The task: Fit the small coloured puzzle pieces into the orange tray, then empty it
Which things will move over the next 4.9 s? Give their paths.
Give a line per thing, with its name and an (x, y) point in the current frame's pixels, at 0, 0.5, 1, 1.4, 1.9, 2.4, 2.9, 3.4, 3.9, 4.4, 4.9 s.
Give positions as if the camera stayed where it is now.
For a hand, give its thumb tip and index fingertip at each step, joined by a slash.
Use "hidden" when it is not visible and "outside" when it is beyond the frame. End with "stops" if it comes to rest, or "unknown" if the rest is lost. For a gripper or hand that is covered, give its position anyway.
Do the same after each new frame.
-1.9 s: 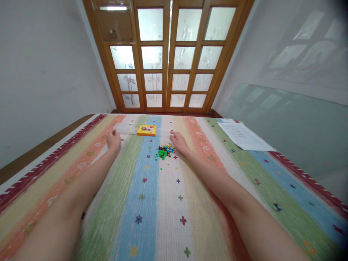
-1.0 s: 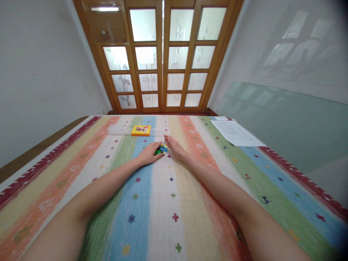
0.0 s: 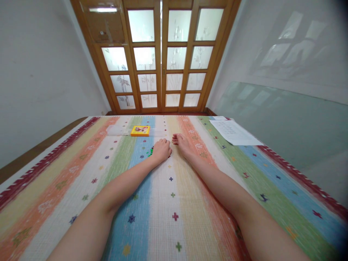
pile of small coloured puzzle pieces: (156, 152) (155, 151) (154, 152) (154, 152) (153, 152) (151, 152) hidden hidden hidden hidden (125, 148)
left hand: (170, 148)/(170, 147) (170, 146)/(168, 144) (167, 145)/(166, 144) (167, 146)/(166, 144) (165, 146)/(165, 144) (163, 146)/(163, 145) (160, 148)/(160, 149) (152, 149)/(152, 150) (136, 148)/(137, 149) (130, 146)/(130, 147) (130, 152)/(127, 141)

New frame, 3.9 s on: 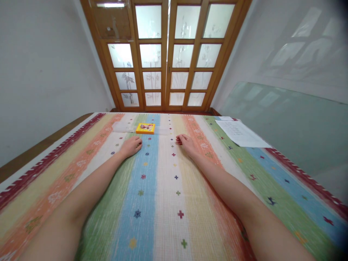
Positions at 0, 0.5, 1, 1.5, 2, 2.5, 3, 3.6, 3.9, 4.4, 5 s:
pile of small coloured puzzle pieces: hidden hidden (130, 145) (131, 142) (132, 143) (131, 142) (130, 142) (128, 142) (127, 141) (126, 141) (122, 140)
left hand: (141, 145)/(142, 146) (136, 143)/(135, 144) (135, 148)/(132, 138) (137, 143)/(136, 141) (139, 144)/(137, 141) (138, 142)/(136, 144) (136, 142)/(135, 142) (136, 142)/(135, 143) (136, 141)/(134, 141) (132, 140)/(132, 141) (128, 138)/(125, 137)
right hand: (179, 135)/(177, 139) (179, 136)/(177, 139) (179, 136)/(176, 139) (179, 136)/(176, 139) (178, 136)/(176, 139) (178, 136)/(176, 139) (178, 136)/(176, 139) (178, 136)/(176, 139) (178, 136)/(176, 139) (178, 137)/(176, 140) (166, 140)/(167, 132)

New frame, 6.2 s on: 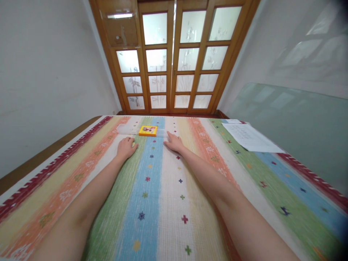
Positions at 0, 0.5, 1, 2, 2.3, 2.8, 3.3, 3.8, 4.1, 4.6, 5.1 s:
left hand: (138, 144)/(136, 141) (170, 156)/(169, 146) (172, 158)/(171, 147) stops
right hand: (165, 142)/(168, 132) (177, 154)/(176, 146) (176, 159)/(176, 148) stops

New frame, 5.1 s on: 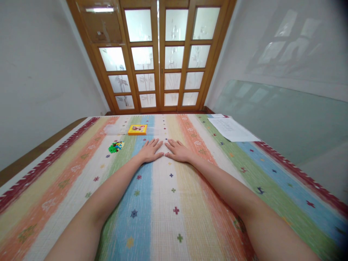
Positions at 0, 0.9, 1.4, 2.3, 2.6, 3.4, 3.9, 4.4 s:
pile of small coloured puzzle pieces: (116, 146) (116, 146) (116, 146) (116, 146) (119, 146) (134, 146) (156, 146) (168, 151)

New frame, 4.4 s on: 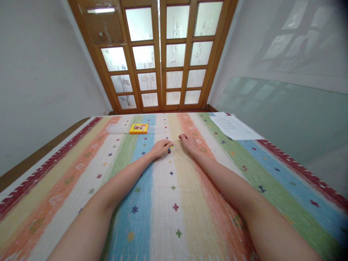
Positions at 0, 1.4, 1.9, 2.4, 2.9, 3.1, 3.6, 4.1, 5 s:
yellow-orange puzzle box: (139, 128) (139, 128) (139, 128) (139, 128) (142, 128) (147, 128) (170, 128) stops
clear plastic tray: (113, 128) (113, 128) (113, 128) (113, 128) (119, 128) (124, 129) (146, 127) (146, 129) (140, 129)
clear plastic tray: (125, 128) (125, 128) (125, 128) (125, 128) (128, 128) (133, 128) (155, 127) (156, 129) (151, 129)
clear plastic lid: (155, 129) (155, 129) (155, 129) (155, 129) (157, 129) (162, 129) (185, 129) stops
left hand: (172, 144)/(174, 147) (176, 151)/(176, 145) (155, 138)/(156, 136) (113, 125)/(110, 125) (116, 127)/(114, 124) (123, 129)/(119, 126) (145, 130)/(142, 126) (142, 131)/(140, 126) (141, 135)/(137, 128)
right hand: (182, 136)/(179, 139) (181, 136)/(179, 140) (181, 137)/(179, 140) (167, 133)/(165, 133) (161, 130)/(161, 128) (167, 130)/(167, 128) (190, 131)/(190, 129) stops

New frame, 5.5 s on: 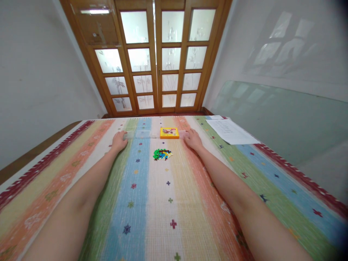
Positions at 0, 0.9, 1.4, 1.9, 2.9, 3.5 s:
clear plastic lid: (184, 134) (173, 139) (167, 139) (175, 143) (166, 137) (187, 135)
left hand: (127, 139)/(127, 133) (169, 143)/(168, 131) (169, 141)/(164, 131) (175, 151)/(171, 133) (166, 144)/(161, 129) (160, 146)/(163, 139)
right hand: (186, 136)/(186, 132) (178, 139)/(177, 134) (171, 142)/(169, 138) (182, 133)/(178, 135) (172, 142)/(169, 143) (191, 139)/(190, 140)

